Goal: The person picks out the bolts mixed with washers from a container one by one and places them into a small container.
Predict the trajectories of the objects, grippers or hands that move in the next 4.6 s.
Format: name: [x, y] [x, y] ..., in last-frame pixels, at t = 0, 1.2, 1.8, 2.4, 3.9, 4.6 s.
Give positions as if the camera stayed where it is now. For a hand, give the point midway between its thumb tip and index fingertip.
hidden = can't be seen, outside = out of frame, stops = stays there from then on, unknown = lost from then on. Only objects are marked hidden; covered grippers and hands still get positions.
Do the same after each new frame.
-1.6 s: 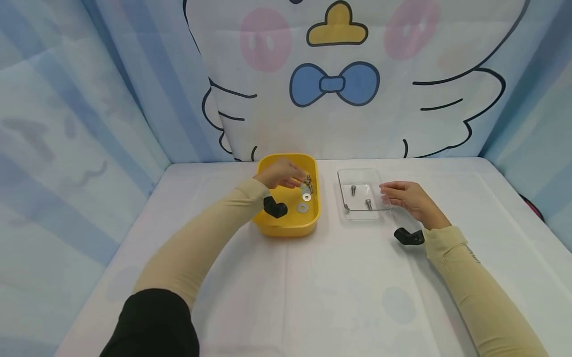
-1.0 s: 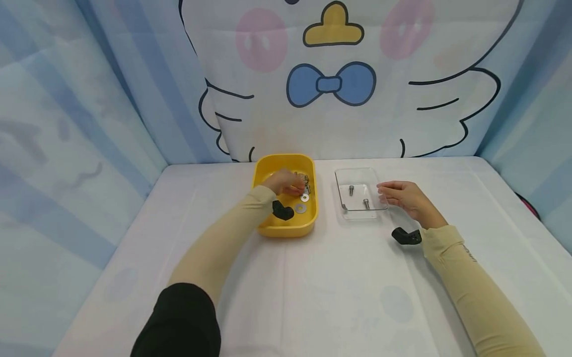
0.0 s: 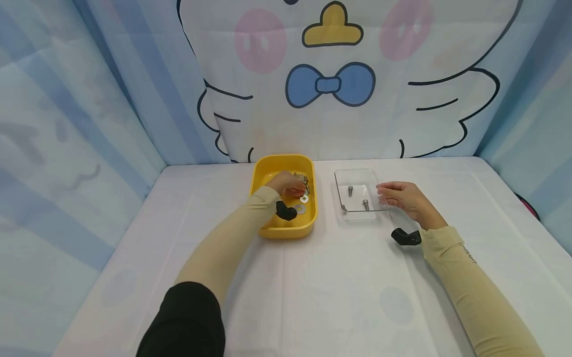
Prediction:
silver bolt: hidden hidden hidden [308, 162] [348, 156] [354, 170]
left hand: [307, 188] [313, 188] [312, 180] [310, 163] [350, 157] [356, 170]

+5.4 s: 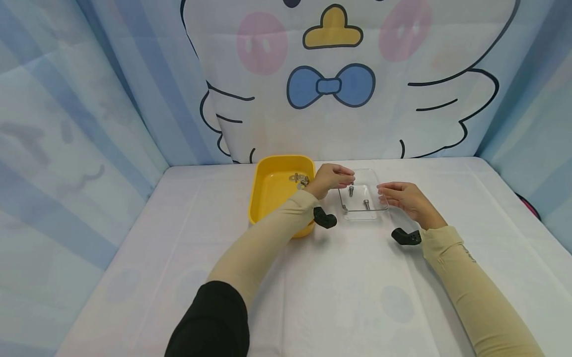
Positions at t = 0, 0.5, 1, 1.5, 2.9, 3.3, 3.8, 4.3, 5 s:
silver bolt: [353, 176] [345, 203] stops
left hand: [355, 177] [355, 176] [351, 171] [327, 167] [308, 175] [310, 180] [304, 181] [308, 186] [309, 188]

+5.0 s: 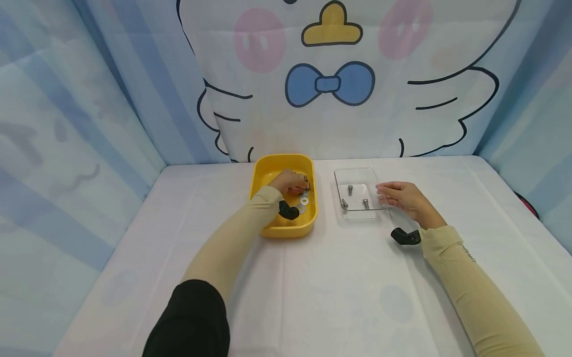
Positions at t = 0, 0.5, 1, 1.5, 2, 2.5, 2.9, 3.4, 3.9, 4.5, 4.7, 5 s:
silver bolt: hidden hidden hidden hidden [310, 178] [302, 167] [301, 158] [317, 160] [335, 163] [347, 169] [348, 172] [350, 183]
left hand: [308, 187] [312, 186] [311, 184] [312, 185] [313, 181] [305, 171] [304, 161] [321, 163] [339, 164] [350, 170] [351, 172] [353, 179]

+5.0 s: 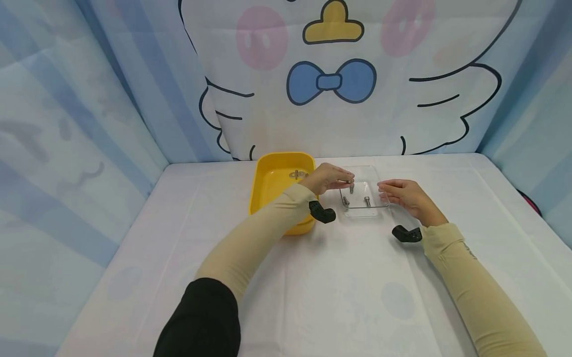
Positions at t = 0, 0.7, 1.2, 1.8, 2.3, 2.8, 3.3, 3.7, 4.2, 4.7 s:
silver bolt: [351, 179] [370, 204] stops
left hand: [354, 177] [350, 181] [328, 167] [302, 165] [298, 166] [306, 168] [310, 171] [310, 172] [313, 176] [316, 177]

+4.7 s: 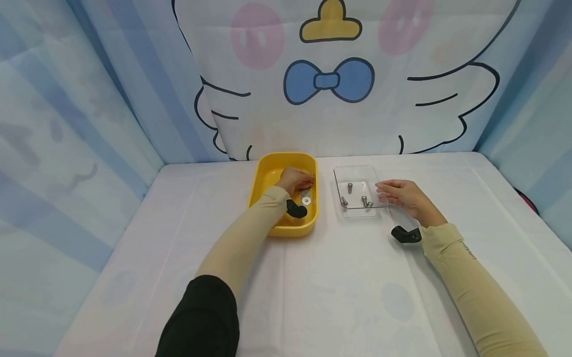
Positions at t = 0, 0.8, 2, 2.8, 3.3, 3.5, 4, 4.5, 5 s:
silver bolt: hidden hidden [308, 171] [322, 172] [339, 174] [342, 175] [348, 179] [351, 183] [360, 213]
left hand: [314, 177] [313, 173] [312, 165] [326, 168] [342, 169] [346, 169] [352, 171] stops

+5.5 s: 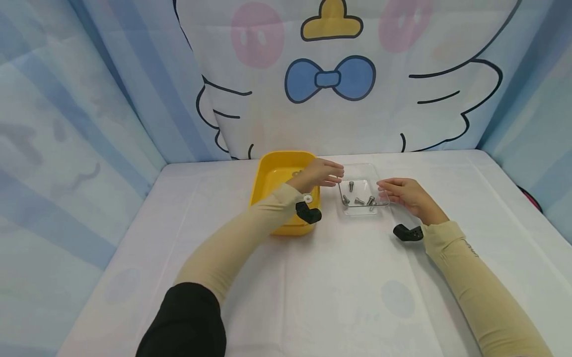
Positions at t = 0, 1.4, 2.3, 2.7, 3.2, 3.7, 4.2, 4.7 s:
silver bolt: hidden [300, 173] [299, 186] [300, 186] [301, 185] [301, 181] [299, 172] [302, 167]
left hand: [344, 170] [306, 173] [300, 184] [299, 185] [300, 186] [300, 183] [299, 175] [302, 169]

